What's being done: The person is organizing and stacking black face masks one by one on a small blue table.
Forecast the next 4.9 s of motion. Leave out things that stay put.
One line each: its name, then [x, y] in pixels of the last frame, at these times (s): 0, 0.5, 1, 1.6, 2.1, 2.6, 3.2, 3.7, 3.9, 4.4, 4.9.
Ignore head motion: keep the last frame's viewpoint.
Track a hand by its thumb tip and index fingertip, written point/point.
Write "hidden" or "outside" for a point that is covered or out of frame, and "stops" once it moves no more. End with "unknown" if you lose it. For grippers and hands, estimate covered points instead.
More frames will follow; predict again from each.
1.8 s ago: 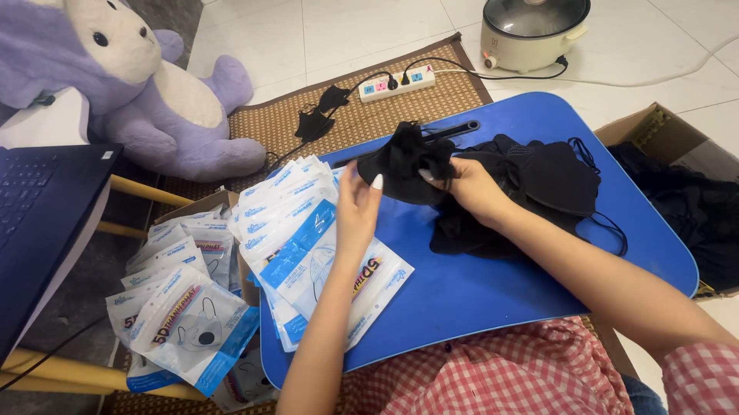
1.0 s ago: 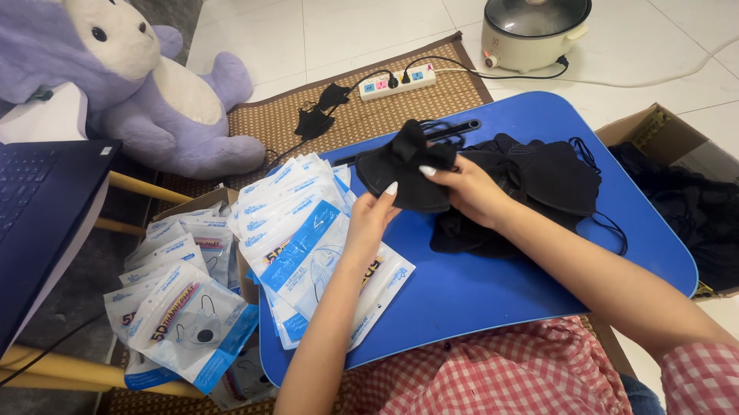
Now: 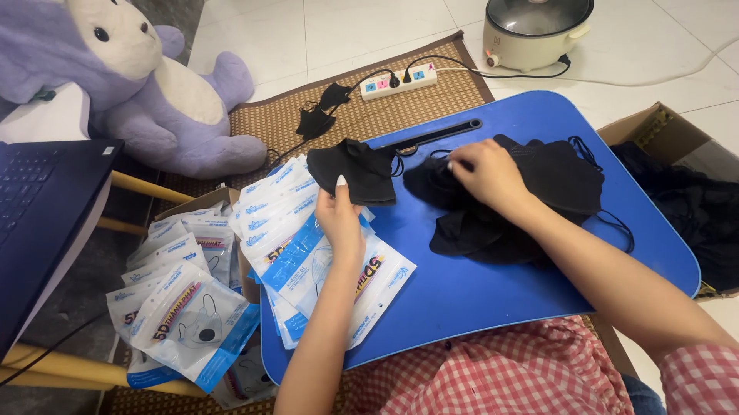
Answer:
stack of black face masks: [353, 173] [371, 176] [391, 183] [391, 178] [367, 174] [384, 168] [385, 180] [382, 170] [408, 181] [400, 173] [422, 193]
black face mask: [432, 182] [436, 149] [411, 166] hidden hidden hidden hidden hidden hidden hidden hidden
black face mask: [462, 233] [462, 233] [462, 233] [462, 233] [459, 231] [422, 224] [462, 148] [412, 191] hidden hidden hidden
left hand: [344, 176]/[332, 168] [363, 181]/[358, 175] [386, 179]/[384, 165] [383, 179]/[379, 169] [355, 181]/[348, 175] [384, 180]/[383, 178] [372, 180]/[370, 177] [385, 184]/[389, 180] [399, 180]/[398, 174] [394, 194]/[385, 172] [421, 206]/[414, 175]
right hand: [454, 165]/[449, 160] [442, 152]/[450, 148] [435, 167]/[428, 150] [457, 144]/[447, 145] [454, 226]/[453, 209] [425, 209]/[413, 206] [474, 128]/[469, 124] [419, 178]/[409, 168] [432, 167]/[430, 162] [437, 156]/[443, 121] [401, 212]/[402, 187]

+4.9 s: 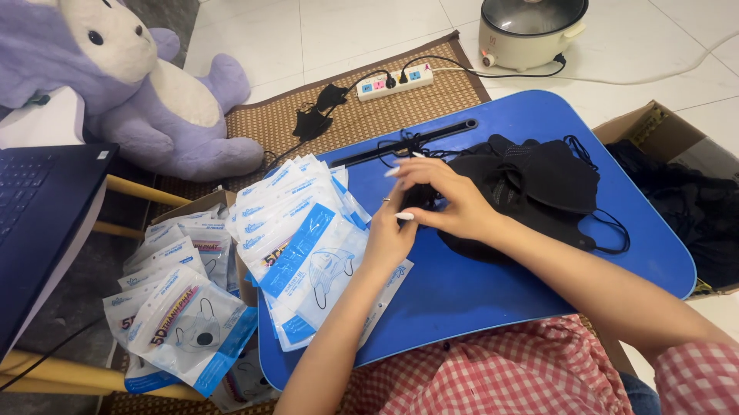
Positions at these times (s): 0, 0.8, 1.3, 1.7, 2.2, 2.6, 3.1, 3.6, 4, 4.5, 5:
stack of black face masks: [418, 194] [382, 178] [387, 173] [394, 171] [409, 190] [410, 204] [410, 190] [408, 169] [405, 171] [378, 175] [388, 171]
left hand: [418, 206]/[411, 175] [368, 176]/[364, 174] [376, 180]/[371, 166] [399, 190]/[385, 165] [381, 213]/[359, 168] [374, 215]/[378, 193] [379, 212]/[382, 190] [390, 183]/[373, 173] [391, 180]/[388, 171] [366, 185]/[365, 184] [398, 179]/[394, 166]
right hand: [398, 213]/[398, 188] [405, 206]/[428, 169] [401, 202]/[401, 191] [420, 186]/[421, 185] [440, 187]/[430, 177] [442, 198]/[422, 177] [430, 194]/[423, 167] [431, 176]/[423, 176] [432, 148]/[435, 170] [414, 204]/[389, 191] [405, 207]/[403, 158]

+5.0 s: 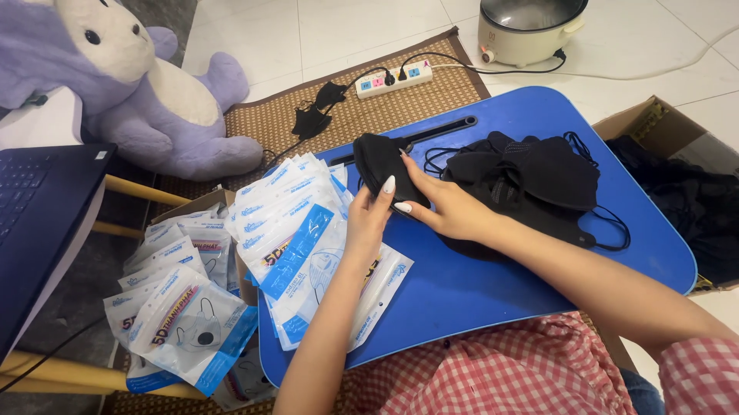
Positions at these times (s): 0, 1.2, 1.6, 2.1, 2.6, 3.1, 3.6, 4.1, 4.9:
left hand: [396, 177]/[392, 164] [379, 177]/[386, 161] [373, 179]/[385, 161] [376, 181]/[386, 162] [373, 181]/[386, 165] [373, 182]/[383, 164] [374, 182]/[386, 163] [368, 182]/[384, 162] [367, 185]/[384, 163]
right hand: [404, 205]/[402, 156] [437, 177]/[419, 152] [422, 188]/[416, 154] [422, 191]/[418, 154] [438, 179]/[421, 136] [426, 190]/[426, 142] [435, 175]/[418, 137] [427, 185]/[420, 142] [434, 178]/[431, 135]

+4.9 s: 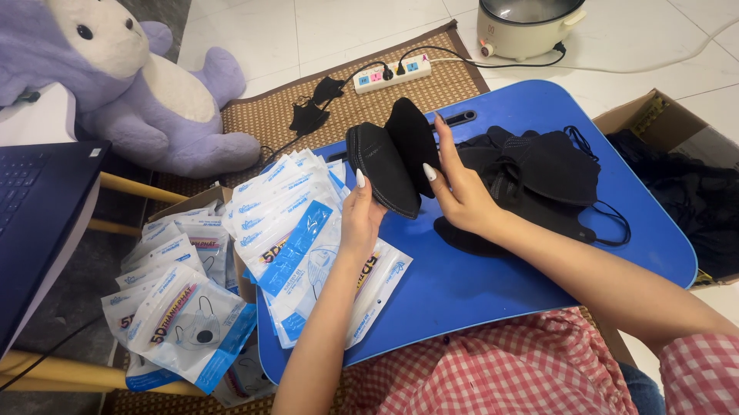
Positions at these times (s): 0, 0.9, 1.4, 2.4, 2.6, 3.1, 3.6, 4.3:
right hand: [433, 174]/[430, 129] [435, 171]/[422, 134] [437, 170]/[420, 135] [409, 206]/[418, 134] [417, 194]/[419, 134] [439, 176]/[420, 137] [425, 183]/[421, 133] [433, 177]/[422, 133]

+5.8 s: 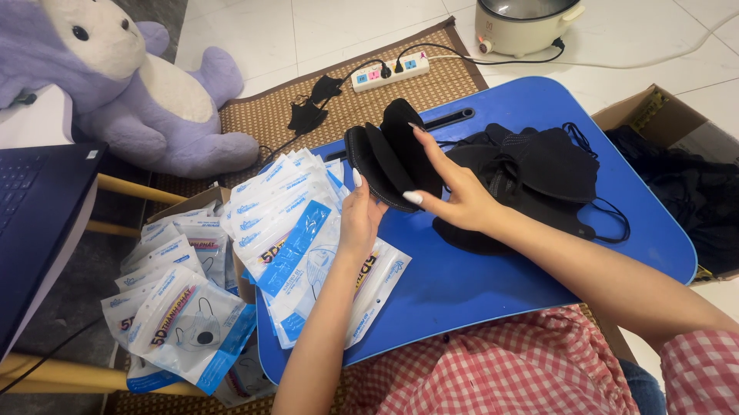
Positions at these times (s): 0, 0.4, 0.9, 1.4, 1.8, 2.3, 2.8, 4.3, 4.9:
stack of black face masks: [393, 156] [392, 156] [394, 156] [396, 157] [471, 91] [388, 159] [395, 161] [432, 115] [428, 118]
small bunch of black face masks: hidden hidden hidden hidden [377, 180] [391, 204] [391, 204] [396, 186] [417, 203]
left hand: [362, 174]/[384, 154] [362, 175]/[383, 154] [367, 179]/[385, 158] [382, 176]/[391, 159] [357, 176]/[349, 167] [367, 177]/[379, 165] [377, 188]/[373, 165] [381, 204]/[372, 178] [399, 208]/[391, 184]
right hand: [415, 194]/[419, 130] [415, 192]/[417, 131] [436, 174]/[419, 137] [407, 202]/[413, 132] [497, 108]/[505, 77] [419, 178]/[394, 180] [430, 179]/[420, 143] [457, 138]/[460, 103] [450, 131]/[454, 109]

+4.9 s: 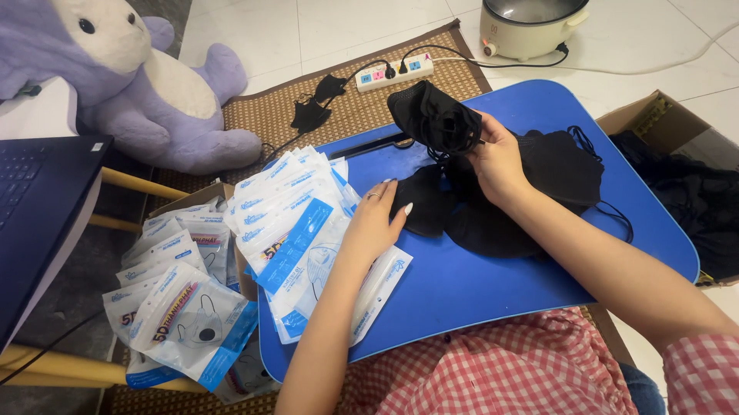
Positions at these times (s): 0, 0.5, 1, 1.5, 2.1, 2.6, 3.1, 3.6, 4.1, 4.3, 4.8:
stack of black face masks: [434, 118] [405, 155] [407, 176] [410, 185] [405, 163] [390, 168] [373, 173] [388, 177] [398, 168] stops
small bunch of black face masks: [423, 202] [432, 248] stops
left hand: [404, 207]/[396, 183] [381, 187]/[355, 153] [374, 196]/[366, 178] [382, 207]/[380, 183] [390, 172]/[376, 168] [382, 177]/[370, 166] [364, 172]/[350, 166] [382, 173]/[375, 166] [400, 176]/[397, 163] [395, 175]/[395, 163] [387, 173]/[390, 163]
right hand: [456, 131]/[460, 109] [442, 164]/[421, 129] [443, 173]/[419, 144] [435, 189]/[413, 141] [435, 158]/[423, 147] [442, 153]/[443, 141] [436, 160]/[425, 145] [416, 184]/[405, 155] [410, 193]/[409, 144] [412, 197]/[409, 149] [422, 177]/[418, 136]

